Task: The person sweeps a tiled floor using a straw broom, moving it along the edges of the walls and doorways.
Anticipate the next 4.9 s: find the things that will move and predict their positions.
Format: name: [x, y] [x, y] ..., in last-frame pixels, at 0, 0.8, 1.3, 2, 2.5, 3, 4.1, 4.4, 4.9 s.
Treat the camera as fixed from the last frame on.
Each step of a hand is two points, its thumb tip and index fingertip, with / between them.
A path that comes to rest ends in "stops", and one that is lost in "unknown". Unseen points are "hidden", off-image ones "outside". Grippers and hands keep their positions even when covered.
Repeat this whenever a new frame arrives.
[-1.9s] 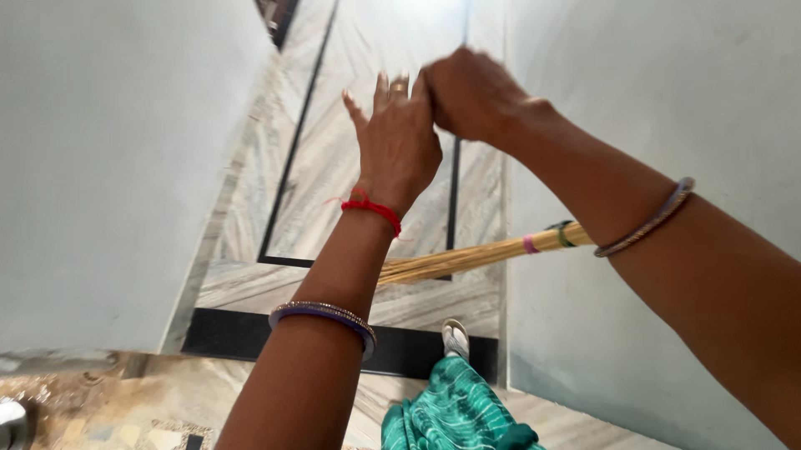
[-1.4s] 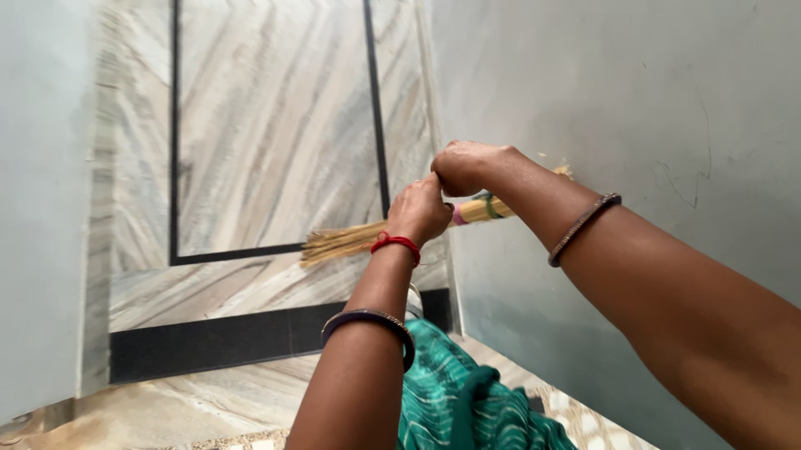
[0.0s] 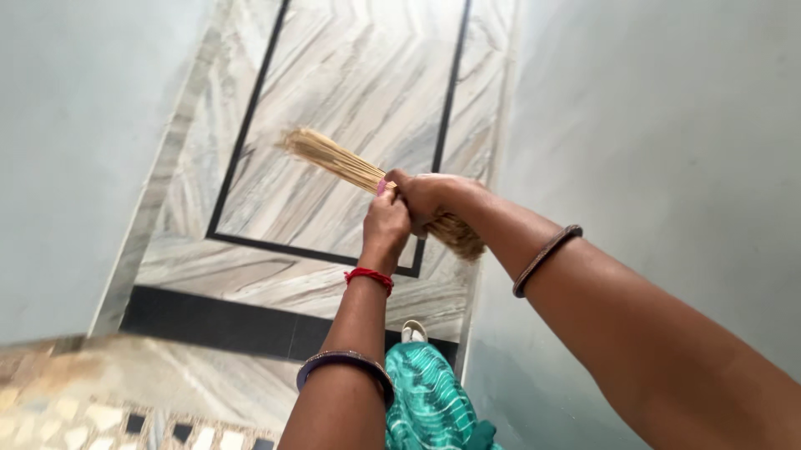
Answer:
straw broom with pink band: [382, 188] [200, 235] [242, 217] [164, 206] [227, 171] [176, 171] [181, 137] [225, 115] [195, 87]
left hand: [401, 191]/[401, 182] [228, 228]/[224, 218] [249, 207]/[266, 211] [196, 192]/[200, 198] [240, 165]/[263, 167] [195, 159]/[204, 144] [204, 121]/[205, 125] [245, 112]/[256, 110] [217, 86]/[225, 82]
right hand: [422, 233]/[390, 182] [216, 240]/[222, 219] [250, 214]/[256, 226] [180, 201]/[170, 207] [229, 168]/[232, 177] [202, 157]/[192, 168] [202, 112]/[199, 128] [226, 96]/[226, 113] [213, 72]/[210, 86]

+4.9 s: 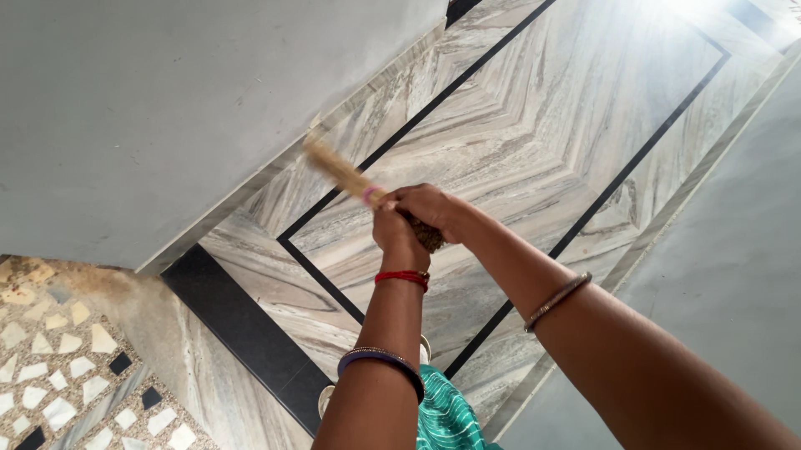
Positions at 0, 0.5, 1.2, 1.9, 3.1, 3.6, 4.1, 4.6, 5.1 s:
straw broom with pink band: [368, 194] [406, 224] [390, 179] [430, 112] [446, 42] [511, 49] [485, 66] [541, 2] [510, 48]
left hand: [387, 203]/[395, 195] [427, 226]/[433, 224] [428, 163]/[434, 161] [449, 127]/[454, 130] [459, 62]/[455, 65] [511, 64]/[513, 77] [503, 75]/[492, 84] [531, 25]/[533, 26] [520, 60]/[517, 72]
right hand: [395, 205]/[383, 206] [424, 223]/[420, 237] [430, 160]/[422, 174] [439, 120]/[431, 120] [461, 54]/[451, 54] [507, 59]/[501, 64] [513, 64]/[497, 67] [528, 19]/[520, 22] [520, 50]/[510, 54]

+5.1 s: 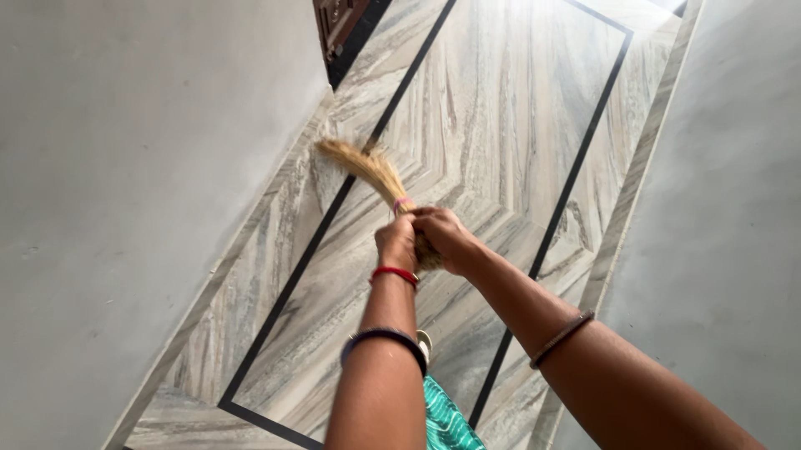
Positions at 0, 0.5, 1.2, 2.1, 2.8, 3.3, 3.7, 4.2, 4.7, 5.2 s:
straw broom with pink band: [399, 202] [391, 163] [422, 157] [446, 194] [489, 179] [470, 162] [447, 168] [481, 206] [554, 254] [596, 196]
left hand: [416, 210]/[417, 213] [412, 182]/[405, 181] [444, 177]/[435, 174] [472, 186]/[476, 197] [503, 184]/[494, 195] [473, 164]/[474, 182] [454, 197]/[448, 188] [490, 226]/[471, 227] [556, 221]/[544, 238] [601, 226]/[585, 218]
right hand: [411, 220]/[401, 215] [419, 186]/[404, 182] [452, 180]/[435, 175] [470, 200]/[462, 213] [476, 184]/[456, 199] [453, 174]/[447, 170] [443, 185]/[437, 175] [476, 208]/[470, 208] [548, 210]/[525, 196] [599, 209]/[588, 200]

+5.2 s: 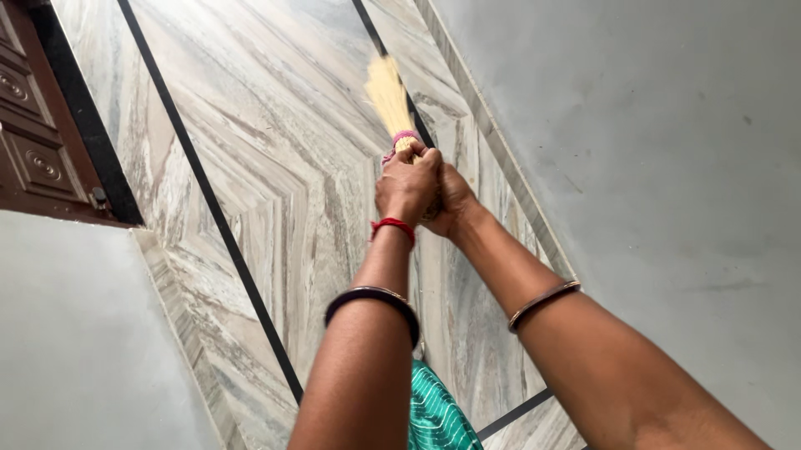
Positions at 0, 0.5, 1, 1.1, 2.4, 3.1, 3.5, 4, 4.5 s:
straw broom with pink band: [404, 138] [397, 143] [404, 96] [393, 93] outside outside outside outside outside
left hand: [433, 158]/[419, 155] [415, 150]/[408, 156] [408, 96]/[402, 121] [401, 95]/[395, 116] outside outside outside outside outside
right hand: [417, 148]/[402, 150] [396, 147]/[388, 163] [393, 96]/[381, 106] [384, 92]/[374, 104] outside outside outside outside outside

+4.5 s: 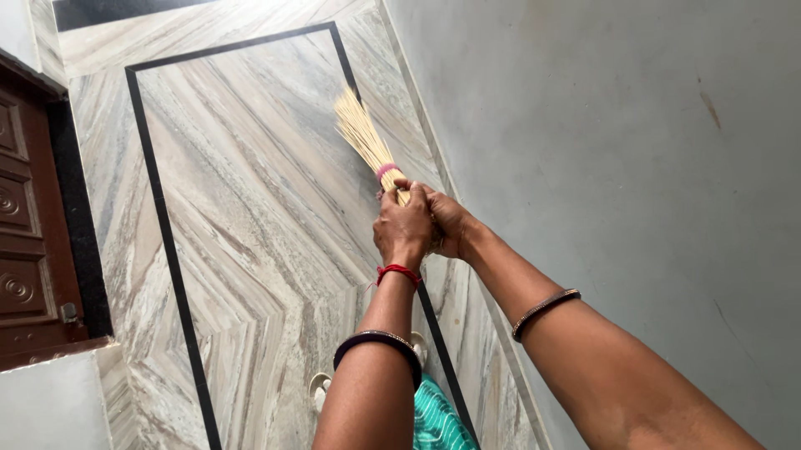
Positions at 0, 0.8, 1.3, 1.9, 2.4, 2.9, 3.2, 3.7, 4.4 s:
straw broom with pink band: [387, 170] [381, 158] [379, 157] [372, 145] [369, 98] [327, 78] [350, 103] [321, 62] [349, 37]
left hand: [416, 183]/[395, 189] [412, 174]/[395, 176] [406, 156]/[394, 170] [385, 141]/[386, 156] [379, 109]/[372, 122] [366, 84]/[346, 98] [349, 103]/[351, 127] [342, 74]/[334, 85] [374, 47]/[361, 62]
right hand: [411, 189]/[393, 184] [410, 180]/[393, 173] [398, 165]/[383, 170] [374, 151]/[366, 160] [375, 112]/[365, 115] [358, 98]/[344, 90] [339, 115]/[333, 118] [339, 93]/[332, 79] [368, 61]/[358, 52]

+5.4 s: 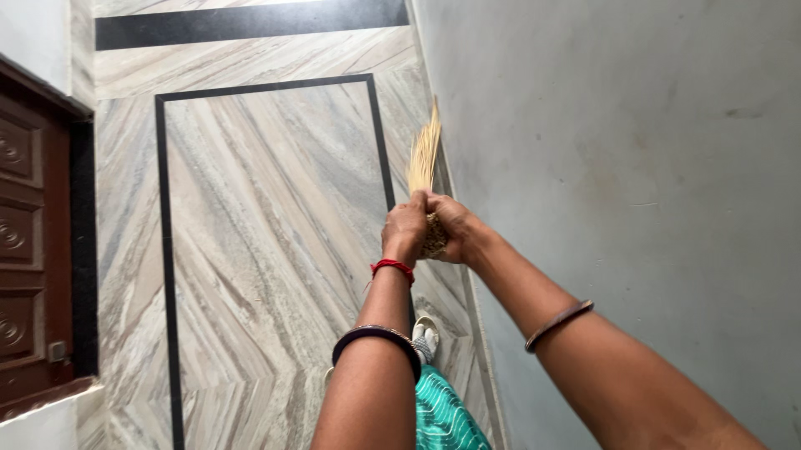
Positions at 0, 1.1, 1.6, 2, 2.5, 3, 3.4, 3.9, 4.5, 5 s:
straw broom with pink band: [419, 190] [416, 130] [381, 165] [296, 243] [262, 249] [239, 352] [153, 430] outside outside outside
left hand: [421, 189]/[416, 209] [449, 149]/[420, 152] [408, 178]/[374, 189] [346, 208]/[325, 230] [299, 261]/[297, 245] [243, 353]/[278, 333] [191, 429]/[189, 403] outside outside outside
right hand: [410, 203]/[400, 199] [442, 166]/[430, 146] [402, 193]/[384, 177] [351, 226]/[328, 233] [302, 272]/[283, 275] [252, 348]/[273, 347] [196, 436]/[189, 438] outside outside outside

